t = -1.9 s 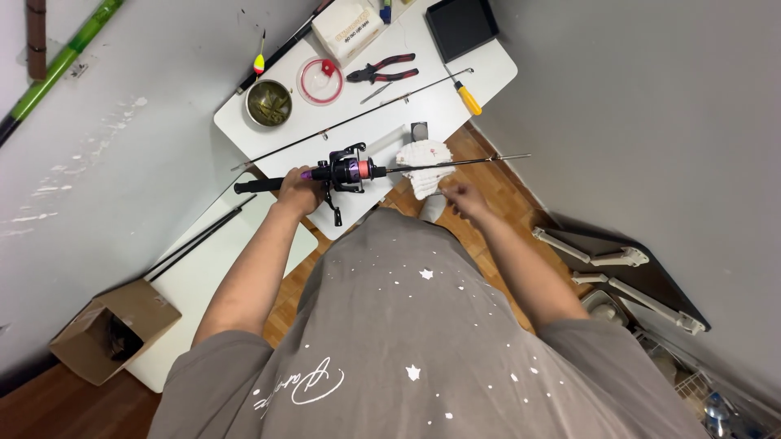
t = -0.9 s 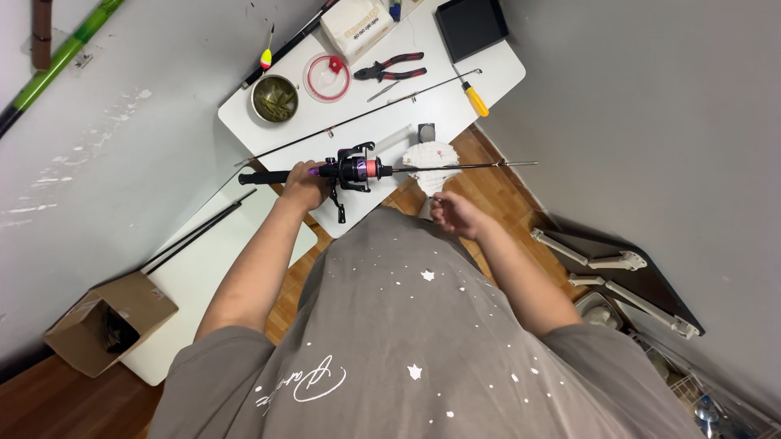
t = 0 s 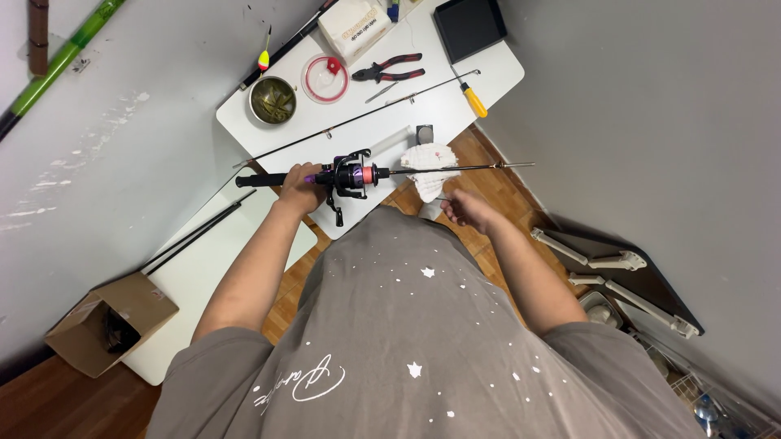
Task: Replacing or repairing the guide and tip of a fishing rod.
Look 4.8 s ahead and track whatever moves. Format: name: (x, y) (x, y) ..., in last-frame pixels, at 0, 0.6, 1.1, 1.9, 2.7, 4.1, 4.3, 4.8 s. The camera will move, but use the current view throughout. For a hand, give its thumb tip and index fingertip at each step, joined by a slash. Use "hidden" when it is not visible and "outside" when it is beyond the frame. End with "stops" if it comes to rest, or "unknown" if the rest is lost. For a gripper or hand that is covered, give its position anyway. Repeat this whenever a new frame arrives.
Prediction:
metal vise handle: (441, 199) (440, 196) (436, 203) (405, 203) (406, 195) (442, 195) (426, 205) (416, 196)
right hand: (449, 194)/(446, 208) (440, 187)/(444, 193) (441, 192)/(439, 192) (409, 183)/(397, 187) (413, 186)/(407, 198) (442, 197)/(443, 196) (420, 209)/(427, 203) (417, 191)/(418, 203)

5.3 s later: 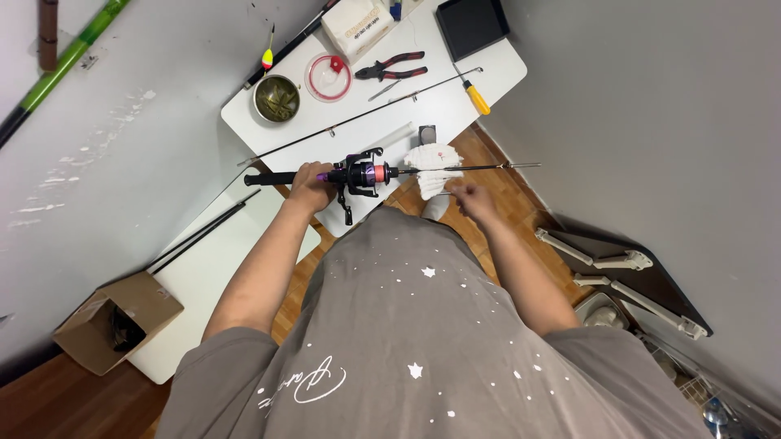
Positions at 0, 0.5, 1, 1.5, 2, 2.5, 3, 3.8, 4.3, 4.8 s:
metal vise handle: (444, 193) (434, 200) (409, 195) stops
left hand: (329, 182)/(330, 183) (328, 182)/(332, 183) (330, 181)/(333, 182) (331, 178)/(336, 180) (330, 179)/(337, 176) (331, 194)/(333, 164) (325, 208)/(313, 192) (344, 254)/(324, 242) (345, 275)/(325, 273) (318, 229)/(300, 221)
right hand: (452, 188)/(455, 197) (437, 198)/(437, 190) (412, 194)/(399, 196) (415, 194)/(403, 196) (419, 197)/(406, 200) (486, 160)/(487, 153) (513, 160)/(513, 154) (423, 94)/(419, 91) (412, 75)/(410, 71) (405, 65)/(401, 64)

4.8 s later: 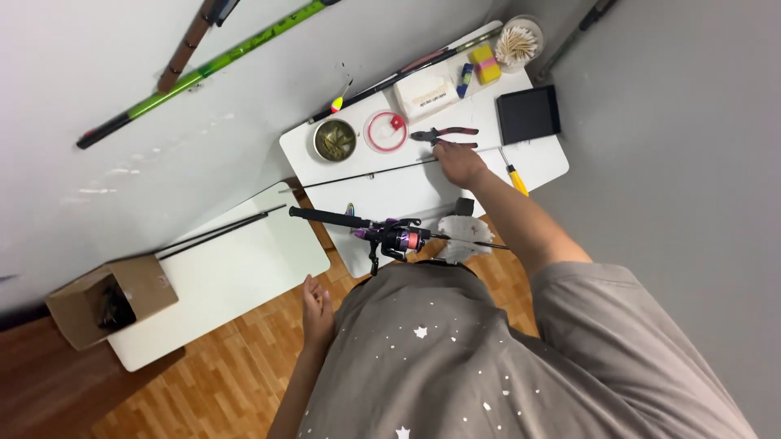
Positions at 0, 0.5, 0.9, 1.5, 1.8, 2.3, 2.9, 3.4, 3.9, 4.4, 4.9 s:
left hand: (326, 291)/(309, 276) (337, 267)/(340, 258) (361, 263)/(360, 259) (519, 292)/(529, 277) (496, 293)/(506, 266) (489, 300)/(510, 271) (488, 299)/(509, 270) (485, 298)/(509, 270) stops
right hand: (444, 157)/(440, 154) (451, 153)/(441, 150) (510, 210)/(522, 194) (565, 290)/(566, 285) (563, 294)/(563, 287) (560, 296)/(559, 291) (555, 295)/(552, 283) stops

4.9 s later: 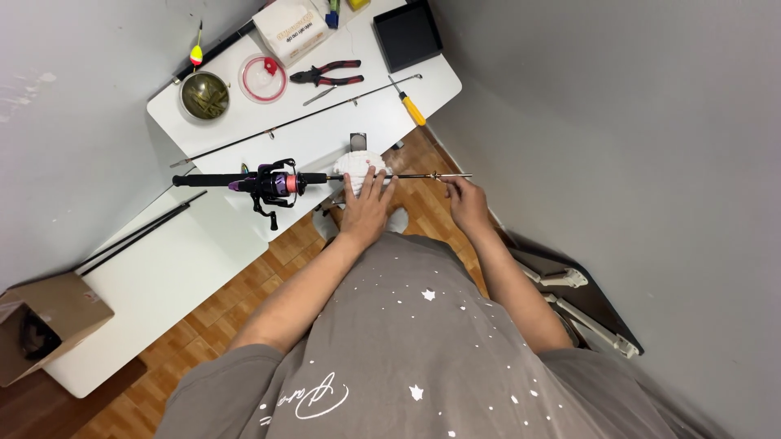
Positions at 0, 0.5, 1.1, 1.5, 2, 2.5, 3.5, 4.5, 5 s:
cotton swab: (444, 182) (446, 177) (448, 181) (447, 176) (443, 172) (433, 187) (444, 194) (481, 189) (478, 187)
right hand: (449, 185)/(442, 178) (458, 183)/(445, 176) (460, 184)/(460, 182) (453, 173)/(452, 171) (450, 168)/(451, 167) (437, 195)/(435, 188) (448, 206)/(446, 193) (487, 189)/(481, 188) (479, 190)/(476, 186)

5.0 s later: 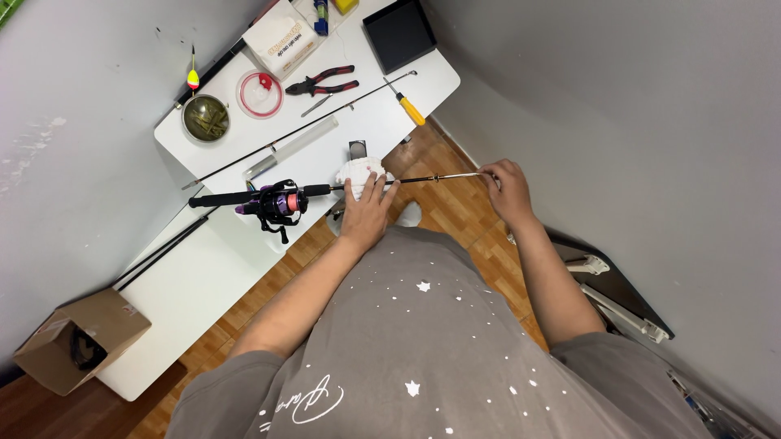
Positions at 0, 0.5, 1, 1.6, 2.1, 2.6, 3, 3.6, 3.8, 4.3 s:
cotton swab: (483, 173) (483, 171) (482, 172) (479, 172) (479, 172) (478, 172) (479, 173) (489, 170) (487, 170) (503, 166)
right hand: (485, 176)/(482, 171) (487, 168)/(482, 163) (485, 170)/(486, 168) (481, 170)/(479, 169) (481, 172)/(479, 171) (478, 170)/(477, 171) (484, 169)/(483, 169) (501, 168)/(498, 169) (498, 168)/(496, 169) (515, 163)/(523, 166)

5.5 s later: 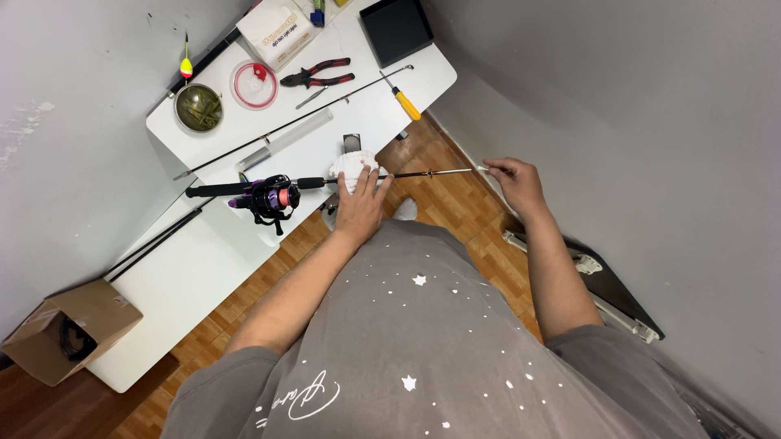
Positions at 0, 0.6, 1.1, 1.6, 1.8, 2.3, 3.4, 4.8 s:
cotton swab: (486, 168) (483, 169) (483, 168) (482, 168) (483, 169) (499, 165) (368, 94) (355, 77)
left hand: (378, 206)/(388, 174) (378, 206)/(388, 174) (377, 207)/(389, 174) (379, 208)/(389, 175) (380, 209)/(389, 176) (380, 210)/(391, 176) (294, 260)/(298, 250) (234, 187)/(242, 185)
right hand: (490, 169)/(485, 162) (484, 169)/(481, 161) (478, 168)/(477, 158) (474, 167)/(476, 160) (475, 169)/(478, 162) (505, 164)/(507, 158) (375, 97)/(372, 92) (408, 169)/(405, 169)

